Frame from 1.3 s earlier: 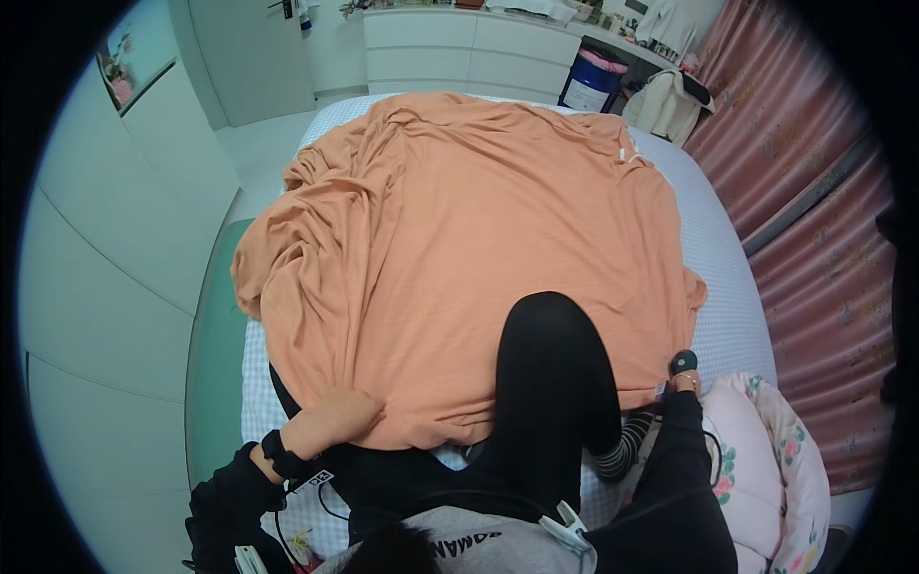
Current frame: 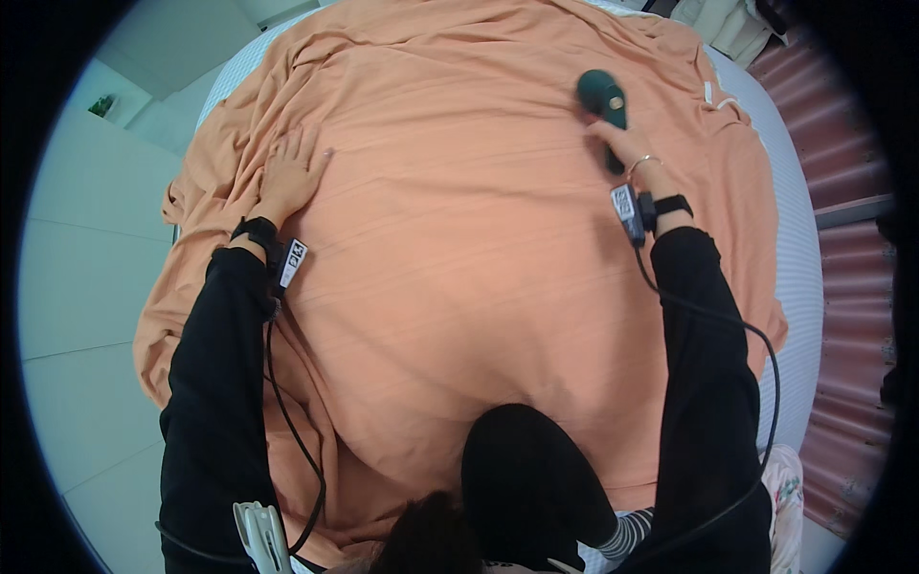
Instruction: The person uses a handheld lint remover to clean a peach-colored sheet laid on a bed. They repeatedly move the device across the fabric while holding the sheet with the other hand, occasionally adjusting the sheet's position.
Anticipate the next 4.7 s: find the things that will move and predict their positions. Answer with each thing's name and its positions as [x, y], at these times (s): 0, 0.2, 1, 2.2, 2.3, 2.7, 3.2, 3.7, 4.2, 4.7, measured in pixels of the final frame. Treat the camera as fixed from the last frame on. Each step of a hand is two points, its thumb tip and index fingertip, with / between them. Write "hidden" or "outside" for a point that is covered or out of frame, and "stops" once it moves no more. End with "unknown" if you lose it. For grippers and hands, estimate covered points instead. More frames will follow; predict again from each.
dark green handheld lint remover: [605, 106] [658, 119] [526, 330] [342, 273] [319, 255] [410, 199] [313, 228] [529, 217] [313, 247] [330, 293]
peach-colored sheet: [459, 244] [460, 225] stops
left hand: [331, 156]/[323, 125] [325, 182]/[304, 146] [384, 327]/[389, 313] [296, 282]/[319, 275] [296, 282]/[319, 274] [298, 282]/[319, 272] [298, 281]/[314, 273] [301, 277]/[314, 268] [299, 279]/[320, 275] [292, 280]/[316, 273]
right hand: [588, 127]/[592, 130] [634, 123]/[641, 140] [543, 322]/[533, 361] [337, 257]/[359, 300] [312, 238]/[332, 280] [411, 168]/[422, 223] [309, 210]/[331, 252] [542, 191]/[532, 240] [305, 233]/[327, 270] [327, 281]/[352, 321]

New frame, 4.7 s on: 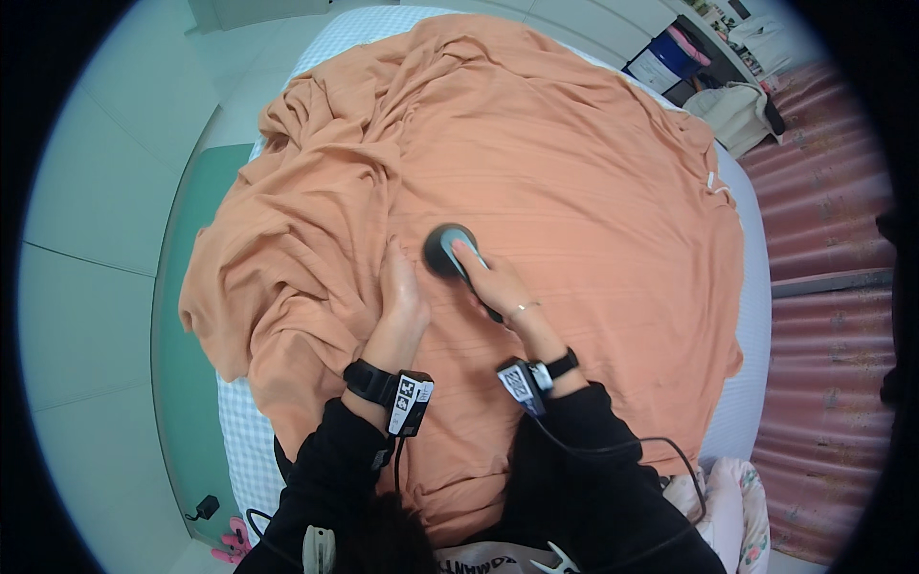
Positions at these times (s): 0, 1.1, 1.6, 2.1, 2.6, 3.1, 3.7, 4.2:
dark green handheld lint remover: [452, 254] [485, 260] [621, 276] [498, 280] [645, 274] [564, 233] [650, 256] [623, 283]
left hand: [393, 236]/[400, 239] [431, 271]/[410, 246] [454, 320]/[433, 292] [450, 326]/[430, 296] [449, 327]/[431, 294] [444, 329]/[428, 296] stops
right hand: [460, 242]/[460, 284] [485, 249]/[481, 281] [633, 260]/[614, 288] [505, 268]/[503, 299] [655, 261]/[639, 289] [576, 222]/[561, 252] [658, 243]/[640, 268] [635, 275]/[618, 304]

